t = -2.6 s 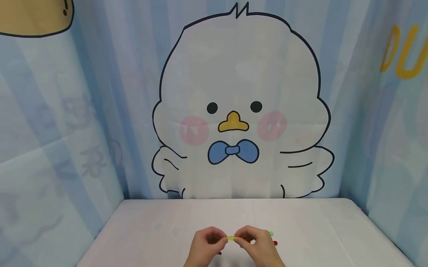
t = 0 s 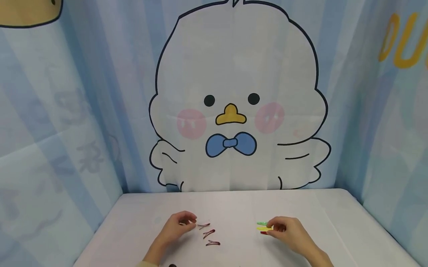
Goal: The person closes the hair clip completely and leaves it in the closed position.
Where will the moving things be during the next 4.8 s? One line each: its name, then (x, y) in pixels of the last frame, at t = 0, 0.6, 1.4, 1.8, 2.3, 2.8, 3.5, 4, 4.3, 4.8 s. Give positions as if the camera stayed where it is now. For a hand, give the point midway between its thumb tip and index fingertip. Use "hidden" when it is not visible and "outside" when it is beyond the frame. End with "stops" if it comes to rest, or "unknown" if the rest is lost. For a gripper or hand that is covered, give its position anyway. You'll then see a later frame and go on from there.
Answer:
yellow hair clip: (265, 228) (267, 236) (268, 245) (271, 244) stops
red hair clip: (204, 225) (204, 225) (204, 225) (204, 226) (203, 222) (205, 220) (217, 223) (228, 234) stops
left hand: (198, 220) (199, 220) (200, 224) (201, 224) (201, 222) (202, 219) (212, 220) (223, 229) (225, 231) (227, 231)
right hand: (268, 230) (271, 237) (273, 242) (270, 234) (266, 230) (264, 229) (252, 225) (239, 228) (235, 232) (235, 232)

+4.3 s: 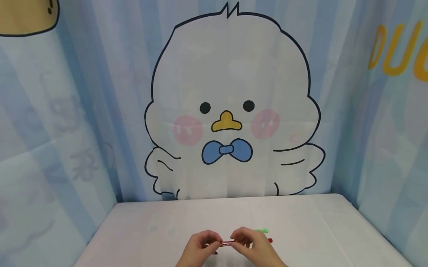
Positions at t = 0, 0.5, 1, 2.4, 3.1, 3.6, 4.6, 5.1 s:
red hair clip: (227, 243) (227, 243) (226, 243) (230, 240) (229, 236) (235, 228) (244, 220) (244, 227)
left hand: (222, 239) (224, 239) (224, 241) (225, 237) (223, 233) (215, 229) (201, 230) (199, 234)
right hand: (232, 239) (232, 240) (231, 241) (230, 240) (233, 236) (238, 229) (246, 221) (246, 227)

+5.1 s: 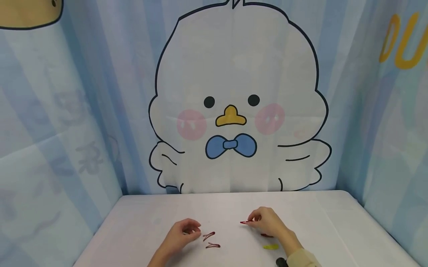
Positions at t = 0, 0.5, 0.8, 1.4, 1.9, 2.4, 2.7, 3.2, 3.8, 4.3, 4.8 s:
red hair clip: (209, 236) (209, 236) (209, 236) (209, 236) (209, 235) (210, 238) (209, 234) (210, 233) (217, 229) (222, 226) (227, 229)
left hand: (202, 228) (202, 231) (203, 233) (205, 235) (206, 237) (206, 237) (206, 234) (207, 230) (212, 226) (217, 224) (221, 226)
right hand: (249, 222) (252, 226) (252, 223) (254, 217) (255, 215) (255, 216) (254, 216) (251, 218) (244, 221) (237, 222) (233, 226)

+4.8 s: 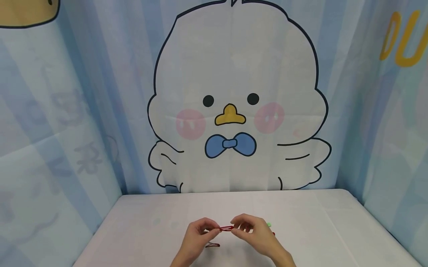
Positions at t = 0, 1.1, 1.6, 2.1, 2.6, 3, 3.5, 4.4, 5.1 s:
red hair clip: (226, 228) (227, 230) (226, 230) (226, 229) (228, 226) (234, 223) (250, 227) (267, 250) (268, 254)
left hand: (221, 225) (224, 227) (224, 228) (223, 226) (220, 223) (211, 226) (206, 234) (209, 243) (209, 245)
right hand: (232, 225) (231, 227) (230, 227) (229, 229) (232, 226) (239, 224) (253, 227) (271, 248) (271, 251)

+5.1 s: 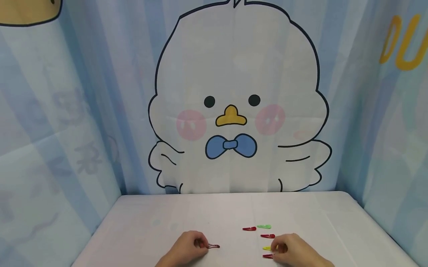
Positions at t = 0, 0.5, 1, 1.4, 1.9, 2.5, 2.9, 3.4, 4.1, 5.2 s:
red hair clip: (213, 246) (213, 246) (214, 242) (218, 238) (224, 234) (227, 236) (226, 235) (227, 236) (230, 234) (235, 224)
left hand: (209, 247) (209, 242) (211, 240) (213, 237) (219, 232) (222, 232) (223, 230) (224, 234) (224, 230) (214, 222)
right hand: (272, 253) (267, 244) (257, 240) (248, 236) (238, 230) (232, 232) (233, 231) (232, 232) (231, 234) (239, 225)

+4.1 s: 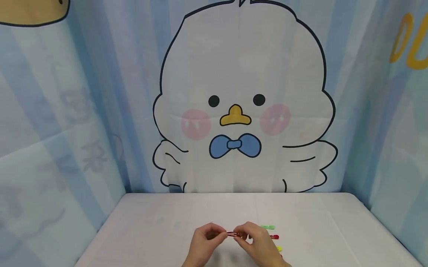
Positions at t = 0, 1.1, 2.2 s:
red hair clip: (233, 234) (239, 224) (253, 237)
left hand: (227, 230) (218, 222) (201, 224)
right hand: (234, 234) (242, 225) (256, 236)

